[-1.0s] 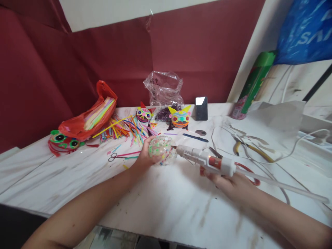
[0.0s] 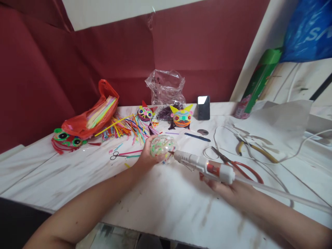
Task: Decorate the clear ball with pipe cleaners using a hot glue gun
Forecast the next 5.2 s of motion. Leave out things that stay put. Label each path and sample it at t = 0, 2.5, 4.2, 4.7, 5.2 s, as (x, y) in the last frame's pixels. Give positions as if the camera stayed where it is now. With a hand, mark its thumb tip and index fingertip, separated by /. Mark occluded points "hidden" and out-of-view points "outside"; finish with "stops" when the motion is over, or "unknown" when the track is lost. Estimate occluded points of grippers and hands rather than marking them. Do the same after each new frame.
clear speckled plastic ball: (163, 149) (116, 126) hidden (140, 135) hidden
white hot glue gun: (207, 168) hidden (227, 144) stops
light pink pipe cleaner: hidden hidden hidden (178, 118) (165, 140)
left hand: (166, 155)/(157, 138) (111, 125)/(109, 118) unknown

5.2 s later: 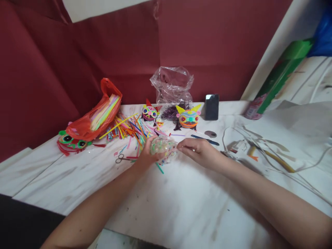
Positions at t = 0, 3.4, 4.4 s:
light pink pipe cleaner: (173, 147) (176, 157) (172, 157)
right hand: (180, 149)/(177, 153) (177, 160)/(179, 160) (177, 159)/(179, 159)

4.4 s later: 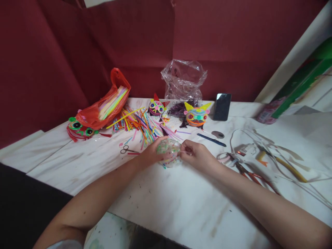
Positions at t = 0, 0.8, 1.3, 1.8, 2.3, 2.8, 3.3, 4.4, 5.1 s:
clear speckled plastic ball: (168, 152) (168, 152) (168, 153) (168, 155) (169, 152) (169, 151) (170, 151) (166, 145) (159, 139)
light pink pipe cleaner: (176, 152) (176, 154) (175, 155) (177, 155) (173, 144) (171, 141) (176, 149) (176, 152) (169, 101)
left hand: (170, 156)/(168, 138) (170, 154)/(169, 138) (169, 157)/(168, 138) (169, 161)/(170, 140) (165, 142)/(167, 139) (163, 141)/(163, 145) (173, 157)/(168, 138) (170, 153)/(162, 133) (150, 130)/(160, 129)
right hand: (182, 154)/(183, 155) (181, 153)/(183, 156) (180, 154)/(182, 157) (179, 155)/(182, 157) (180, 151)/(185, 154) (180, 150)/(186, 153) (178, 152)/(183, 155) (178, 153)/(178, 153) (205, 132)/(207, 140)

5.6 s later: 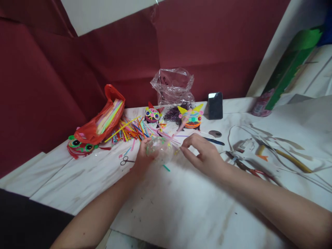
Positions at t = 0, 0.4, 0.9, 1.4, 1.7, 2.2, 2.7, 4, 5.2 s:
clear speckled plastic ball: (160, 149) (164, 155) (164, 155) (167, 155) (167, 154) (166, 156) (165, 155) (168, 153) (172, 159)
light pink pipe cleaner: (176, 133) (186, 139) (203, 148) (196, 146) (195, 145) (200, 134) (202, 133) (187, 140) (195, 141)
left hand: (155, 148)/(153, 139) (167, 165)/(162, 147) (168, 168)/(158, 150) (173, 173)/(162, 143) (170, 167)/(159, 140) (171, 182)/(148, 146) (170, 185)/(148, 147) unknown
right hand: (185, 144)/(186, 150) (170, 166)/(170, 152) (170, 170)/(168, 145) (173, 166)/(171, 146) (174, 162)/(173, 145) (179, 166)/(180, 152) (178, 164)/(179, 152) (173, 158)/(175, 145) (177, 154)/(176, 152)

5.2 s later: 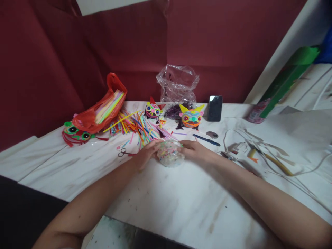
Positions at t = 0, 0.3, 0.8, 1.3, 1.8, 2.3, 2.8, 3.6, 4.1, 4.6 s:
clear speckled plastic ball: (171, 154) (170, 154) (170, 155) (169, 155) (168, 155) (169, 156) (169, 156) (170, 156) (168, 156) (164, 159)
left hand: (162, 146)/(165, 142) (164, 150)/(164, 143) (165, 147)/(165, 144) (168, 151)/(165, 145) (167, 149)/(166, 144) (165, 151)/(165, 144) (164, 155)/(165, 145) (166, 153)/(166, 145) (168, 153)/(166, 143) (163, 159)/(164, 143)
right hand: (176, 150)/(174, 148) (176, 152)/(174, 149) (175, 151)/(174, 151) (174, 153)/(173, 151) (174, 153)/(174, 151) (174, 153)/(174, 152) (175, 155)/(172, 151) (175, 153)/(173, 151) (174, 153)/(173, 150) (170, 159)/(169, 152)

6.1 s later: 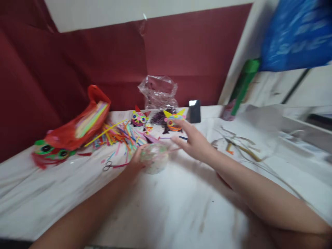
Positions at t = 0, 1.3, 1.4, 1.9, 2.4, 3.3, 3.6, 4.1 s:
white hot glue gun: (220, 145) (221, 138) (216, 140) (193, 173) (202, 173) (201, 174) (198, 176) (198, 177)
light pink pipe cleaner: (165, 136) (162, 134) (162, 138) (161, 147) (178, 163) (173, 168) (170, 170) (180, 155)
left hand: (153, 162)/(149, 147) (145, 153)/(146, 144) (147, 154)/(146, 143) (150, 157)/(145, 145) (159, 174)/(153, 149) (158, 172)/(150, 148) (157, 172)/(150, 148) (153, 166)/(142, 143)
right hand: (168, 137)/(169, 125) (222, 146)/(220, 144) (213, 149)/(204, 148) (189, 182)/(184, 181) (195, 182)/(186, 173) (193, 183)/(183, 167) (192, 186)/(181, 169) (192, 186)/(183, 176)

